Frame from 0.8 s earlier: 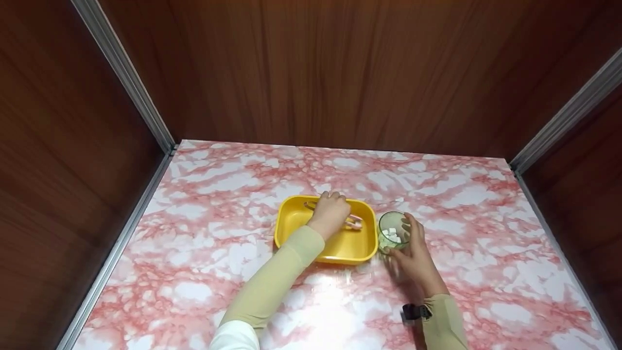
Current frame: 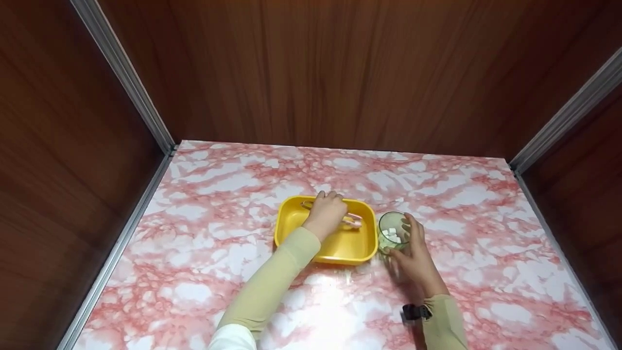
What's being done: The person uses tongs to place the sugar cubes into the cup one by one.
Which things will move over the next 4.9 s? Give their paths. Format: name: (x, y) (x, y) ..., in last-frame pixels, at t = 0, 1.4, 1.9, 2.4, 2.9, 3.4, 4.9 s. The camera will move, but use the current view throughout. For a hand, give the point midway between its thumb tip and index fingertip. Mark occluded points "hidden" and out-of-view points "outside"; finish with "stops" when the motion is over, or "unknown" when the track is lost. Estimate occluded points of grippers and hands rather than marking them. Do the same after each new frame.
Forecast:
pink-tipped tongs: (333, 214) (339, 205) (347, 207) (356, 212) (360, 219) (360, 222) (361, 229)
white sugar cube: (357, 222) (371, 208) (381, 210) (390, 218) (393, 225) (393, 228) hidden
left hand: (345, 213) (351, 202) (360, 202) (370, 211) (375, 218) (372, 221) (373, 227)

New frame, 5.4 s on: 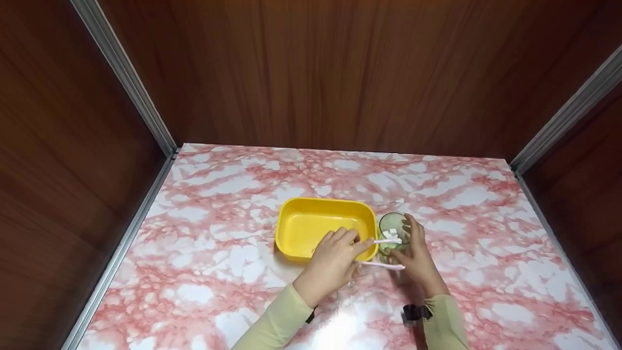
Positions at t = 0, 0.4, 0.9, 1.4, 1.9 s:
pink-tipped tongs: (361, 253) (347, 280) (333, 290) (331, 288) (331, 285)
left hand: (371, 249) (359, 276) (344, 288) (343, 285) (343, 282)

